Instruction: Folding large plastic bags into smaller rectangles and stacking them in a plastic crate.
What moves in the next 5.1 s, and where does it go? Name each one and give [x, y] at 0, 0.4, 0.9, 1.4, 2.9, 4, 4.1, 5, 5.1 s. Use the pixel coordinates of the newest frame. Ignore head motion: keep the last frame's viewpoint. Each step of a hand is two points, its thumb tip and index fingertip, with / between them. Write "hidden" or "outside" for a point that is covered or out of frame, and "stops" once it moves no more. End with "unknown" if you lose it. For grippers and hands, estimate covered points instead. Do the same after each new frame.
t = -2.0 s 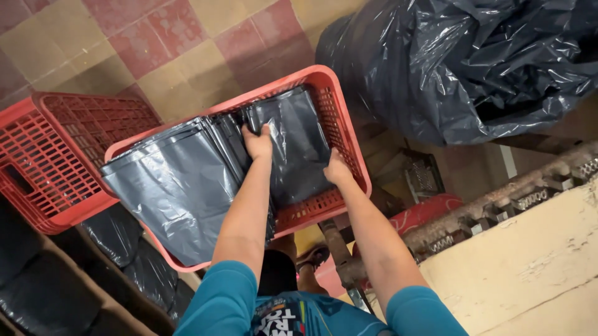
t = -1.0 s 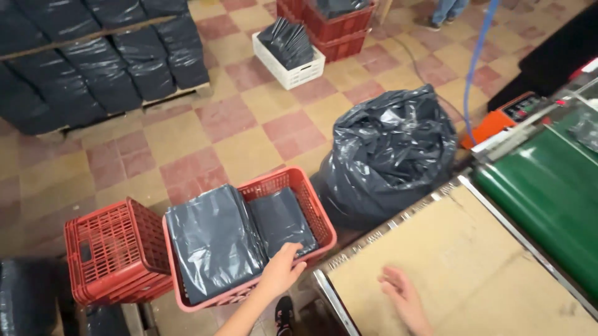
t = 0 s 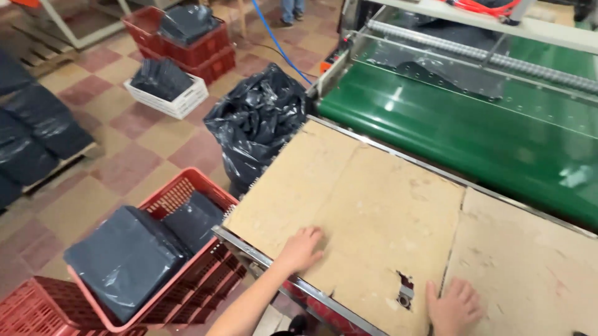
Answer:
large black plastic bag: [439, 56] [439, 56] [439, 56] [439, 56] [439, 56] [411, 110] [408, 117] [353, 231] [350, 233]
left hand: [322, 253]/[322, 235] [341, 233]/[337, 213] [338, 231]/[337, 216] [339, 230]/[338, 216] [364, 218]/[364, 212] [387, 143]/[388, 149] [383, 143]/[384, 148] [289, 331]/[284, 329] outside
right hand: [430, 283]/[460, 281] [423, 265]/[457, 278] [423, 268]/[456, 276] [424, 268]/[453, 272] [283, 226]/[278, 233] [456, 301]/[438, 294] [464, 290]/[449, 283] outside/[449, 326] outside/[451, 335]

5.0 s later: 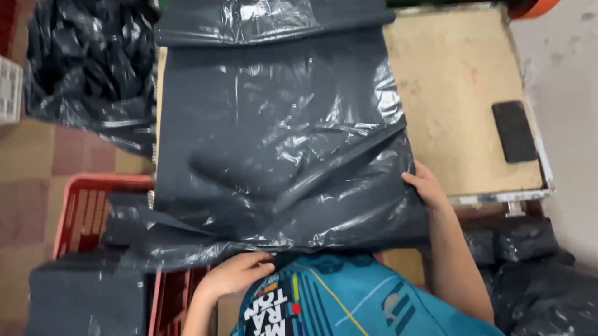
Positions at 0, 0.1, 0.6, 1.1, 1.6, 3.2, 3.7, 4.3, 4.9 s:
large black plastic bag: hidden [292, 225] [310, 280] [239, 280] [221, 275] [312, 236] [315, 102] [260, 66] [233, 84]
left hand: [277, 266]/[274, 263] [275, 272]/[276, 272] [344, 206]/[340, 196] [347, 236]/[346, 222] [181, 221]/[173, 232] outside [97, 95]/[141, 75] [190, 152]/[184, 157] [184, 175]/[183, 181]
right hand: [404, 173]/[403, 158] [399, 185]/[406, 163] [394, 199]/[391, 194] [414, 174]/[389, 185] [381, 203]/[390, 197] unknown

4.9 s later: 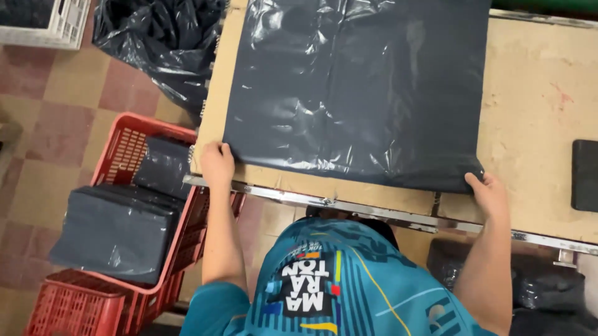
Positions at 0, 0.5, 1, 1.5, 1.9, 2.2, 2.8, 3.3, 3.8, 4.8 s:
large black plastic bag: [360, 84] [358, 90] [372, 79] [363, 85] [368, 71] [364, 74] [365, 107] [362, 108] [362, 110] [373, 113]
left hand: [228, 145]/[225, 150] [256, 166]/[245, 160] [280, 160]/[293, 161] [342, 143]/[348, 118] [334, 56]/[333, 31] [345, 66]/[348, 45] [310, 57]/[307, 34] [233, 47]/[232, 34] [329, 48]/[325, 34] [261, 29]/[259, 27]
right hand: [465, 175]/[465, 179] [470, 186]/[468, 187] [505, 177]/[505, 179] [354, 148]/[359, 121] [383, 67]/[392, 47] [466, 9]/[497, 9] [494, 59]/[504, 45] [504, 93]/[486, 88] [436, 54]/[443, 38] [473, 47]/[480, 46]

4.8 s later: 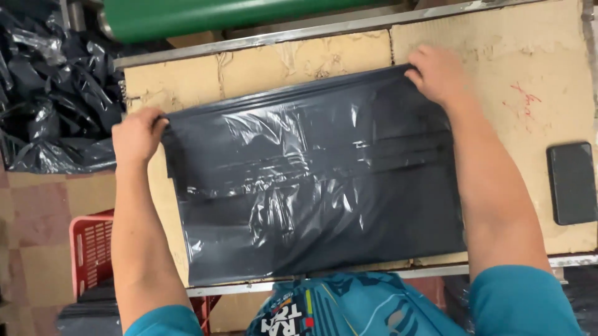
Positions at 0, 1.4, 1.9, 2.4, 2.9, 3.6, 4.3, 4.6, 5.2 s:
large black plastic bag: [316, 177] [314, 191] [320, 188] [318, 180] [339, 224] [362, 205] [363, 202] [373, 216] [260, 305]
left hand: [163, 121]/[161, 118] [271, 221]/[259, 197] [304, 185]/[294, 155] [244, 245]/[250, 233] [318, 234]/[315, 237] [304, 233]/[302, 238] [344, 203]/[316, 189] [361, 216]/[351, 201] outside
right hand: [408, 71]/[416, 68] [331, 220]/[339, 187] [327, 173]/[337, 143] [312, 233]/[308, 207] [314, 286]/[315, 272] [392, 258]/[387, 253] [403, 201]/[418, 181] [405, 204]/[422, 185] [273, 279]/[260, 253]

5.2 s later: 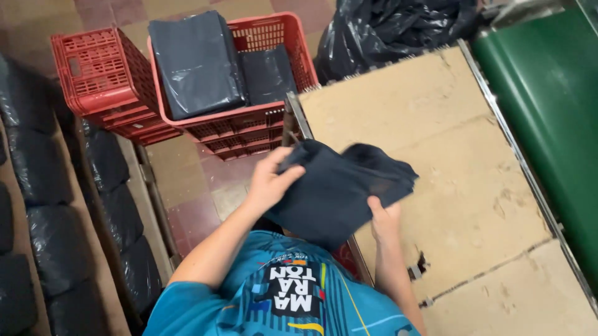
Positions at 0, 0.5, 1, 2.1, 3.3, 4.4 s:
large black plastic bag: [335, 191] [261, 7] [270, 61] [273, 73] stops
left hand: [305, 166]/[302, 153] outside [243, 31]/[235, 34] [271, 74]/[270, 66] [442, 189]/[442, 185] [540, 134]/[532, 135]
right hand: [368, 197]/[382, 181] [294, 10]/outside [290, 48]/[290, 45] [287, 41]/[285, 34] [459, 288]/[476, 298] [465, 278]/[482, 286]

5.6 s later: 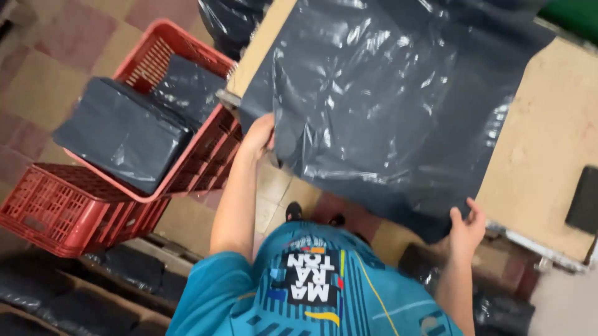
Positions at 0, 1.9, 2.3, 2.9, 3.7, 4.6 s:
large black plastic bag: [383, 112] [368, 136] [367, 143] [406, 44] [401, 67] [390, 72]
left hand: [281, 117]/[284, 126] [197, 136]/[205, 127] [133, 80]/[138, 88] [285, 48]/[259, 49] [264, 95]/[258, 87] [408, 44]/[406, 21]
right hand: [456, 210]/[473, 200] [520, 314]/[530, 290] unknown

